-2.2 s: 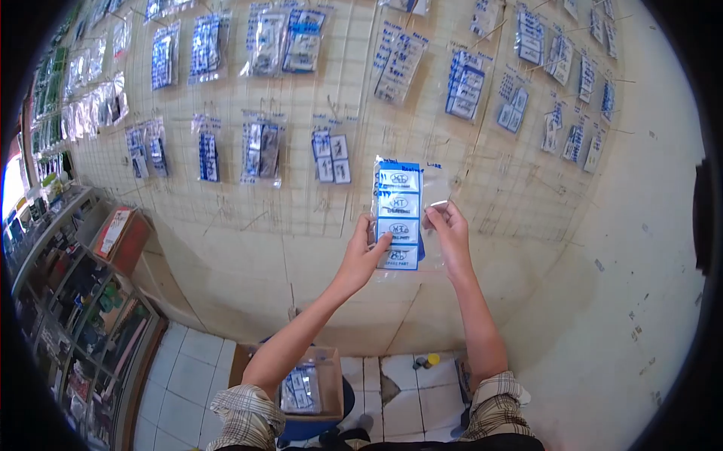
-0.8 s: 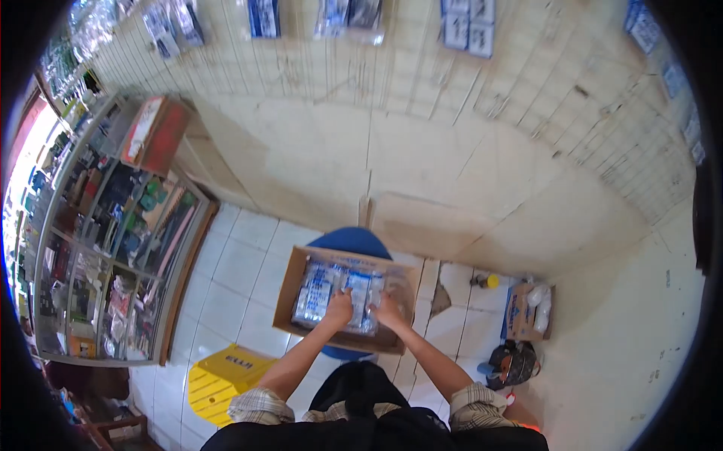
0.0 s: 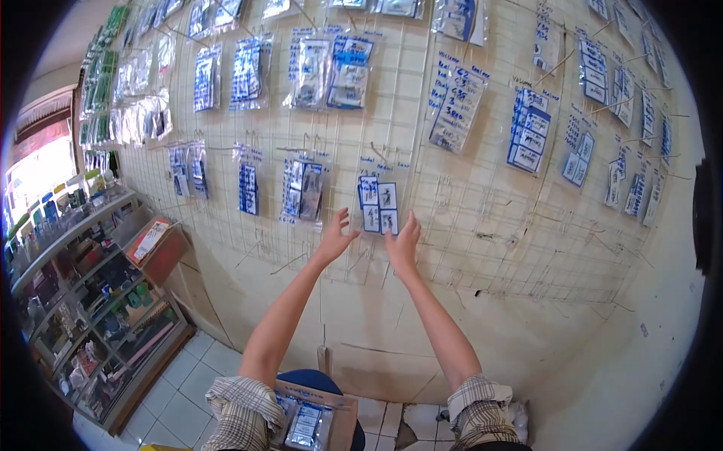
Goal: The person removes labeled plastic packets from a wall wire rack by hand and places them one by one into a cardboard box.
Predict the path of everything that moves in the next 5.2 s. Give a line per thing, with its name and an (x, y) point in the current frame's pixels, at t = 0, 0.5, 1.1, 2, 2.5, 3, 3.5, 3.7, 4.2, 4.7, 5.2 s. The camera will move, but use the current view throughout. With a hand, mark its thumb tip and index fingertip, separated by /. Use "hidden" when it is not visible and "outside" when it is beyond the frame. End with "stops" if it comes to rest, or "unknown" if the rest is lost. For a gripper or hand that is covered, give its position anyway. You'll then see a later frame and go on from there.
clear packet with four white cards in a grid: (378, 203) (378, 204) (370, 197) (321, 271) (298, 420) (309, 428) stops
labeled packet with blue-white cards and pinkish part: (303, 189) (303, 189) (303, 189) (303, 189) (303, 189) (303, 189) (303, 189) (303, 189) (307, 188) (297, 189) (277, 192)
left hand: (360, 232)/(345, 207) (368, 233)/(352, 210) (344, 209)/(346, 188) (289, 301)/(294, 266) (282, 431)/(284, 410) (295, 438)/(301, 421) (259, 369)/(262, 355) (228, 294)/(231, 280) (284, 214)/(278, 192) (279, 205)/(286, 198) (253, 205)/(266, 197)
right hand: (389, 231)/(414, 211) (394, 227)/(410, 218) (390, 217)/(392, 220) (352, 311)/(355, 310) (313, 434)/(318, 434) (324, 436)/(328, 438) (308, 392)/(314, 389) (284, 312)/(291, 307) (304, 203)/(340, 198) (295, 184)/(316, 185) (276, 181)/(306, 179)

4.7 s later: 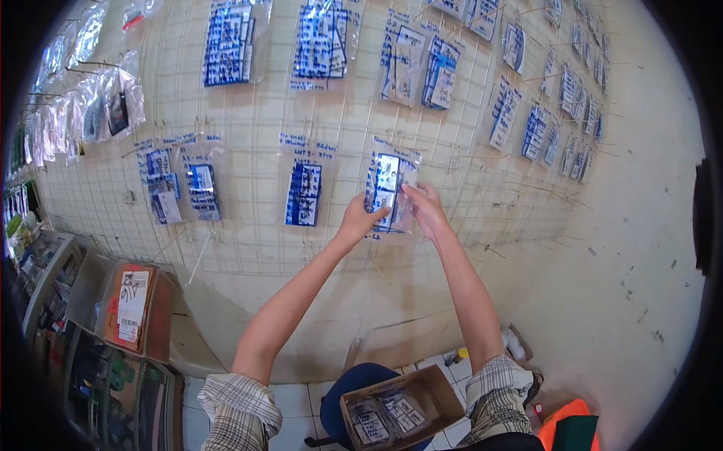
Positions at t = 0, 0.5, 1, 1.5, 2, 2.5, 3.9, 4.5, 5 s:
labeled packet with blue-white cards and pinkish part: (393, 189) (416, 198) (403, 201) (404, 196) (418, 209) (416, 347) (404, 406) (399, 416) (399, 416)
left hand: (387, 210)/(379, 200) (417, 218)/(407, 205) (401, 222)/(390, 204) (399, 223)/(383, 197) (416, 241)/(405, 215) (423, 371)/(406, 356) (416, 417)/(389, 413) (289, 309)/(273, 284) (278, 208)/(259, 183)
right hand: (406, 185)/(409, 183) (432, 187)/(436, 181) (422, 150)/(415, 145) (423, 147)/(411, 141) (425, 161)/(431, 139) (430, 361)/(429, 343) (417, 406)/(421, 397) (366, 294)/(362, 287) (316, 183)/(344, 163)

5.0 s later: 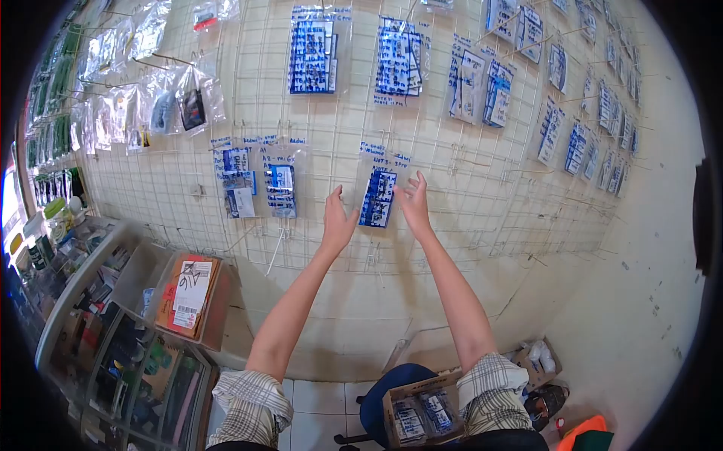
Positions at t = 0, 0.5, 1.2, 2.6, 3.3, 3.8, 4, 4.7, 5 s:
labeled packet with dark blue cards (Redmi Not 5): (378, 193) (386, 198) (402, 209) (397, 221) (454, 384) (446, 409) (440, 410) (447, 407) (448, 407)
left hand: (356, 209)/(340, 186) (367, 184)/(352, 165) (389, 186)/(382, 152) (385, 216)/(374, 175) (442, 387)/(433, 365) (441, 421)/(419, 409) (443, 417)/(417, 413) (447, 411)/(424, 412) (444, 409)/(417, 416)
right hand: (394, 189)/(417, 172) (405, 164)/(400, 168) (436, 165)/(425, 167) (403, 163)/(408, 146) (461, 379)/(460, 370) (448, 407)/(449, 403) (439, 410)/(446, 399) (445, 409)/(457, 398) (442, 408)/(456, 398)

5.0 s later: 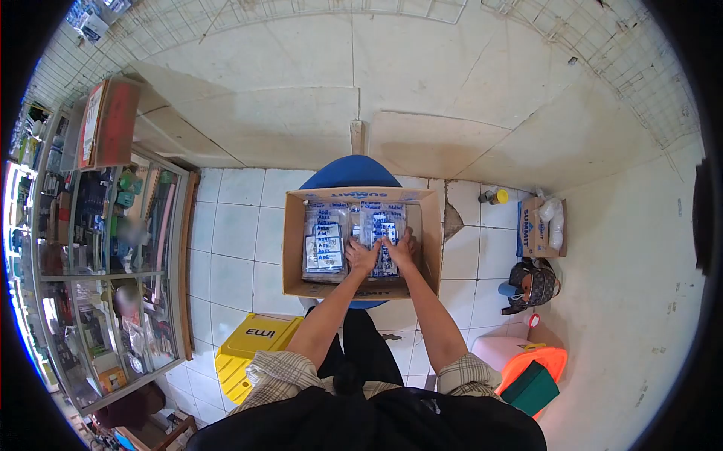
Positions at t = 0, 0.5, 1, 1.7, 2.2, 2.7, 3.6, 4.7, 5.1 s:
labeled packet with blue-white card (Redmi Mi 6X): (117, 6) (117, 6) (117, 6) (117, 6) (117, 6) outside hidden hidden hidden
left hand: (381, 241)/(348, 238) (386, 243)/(357, 238) (373, 257)/(350, 230) (107, 197)/(109, 175) (58, 68)/(62, 55) (106, 1)/(101, 0) unknown
right hand: (380, 238)/(409, 229) (385, 234)/(412, 227) (392, 239)/(410, 226) (139, 130)/(152, 108) unknown

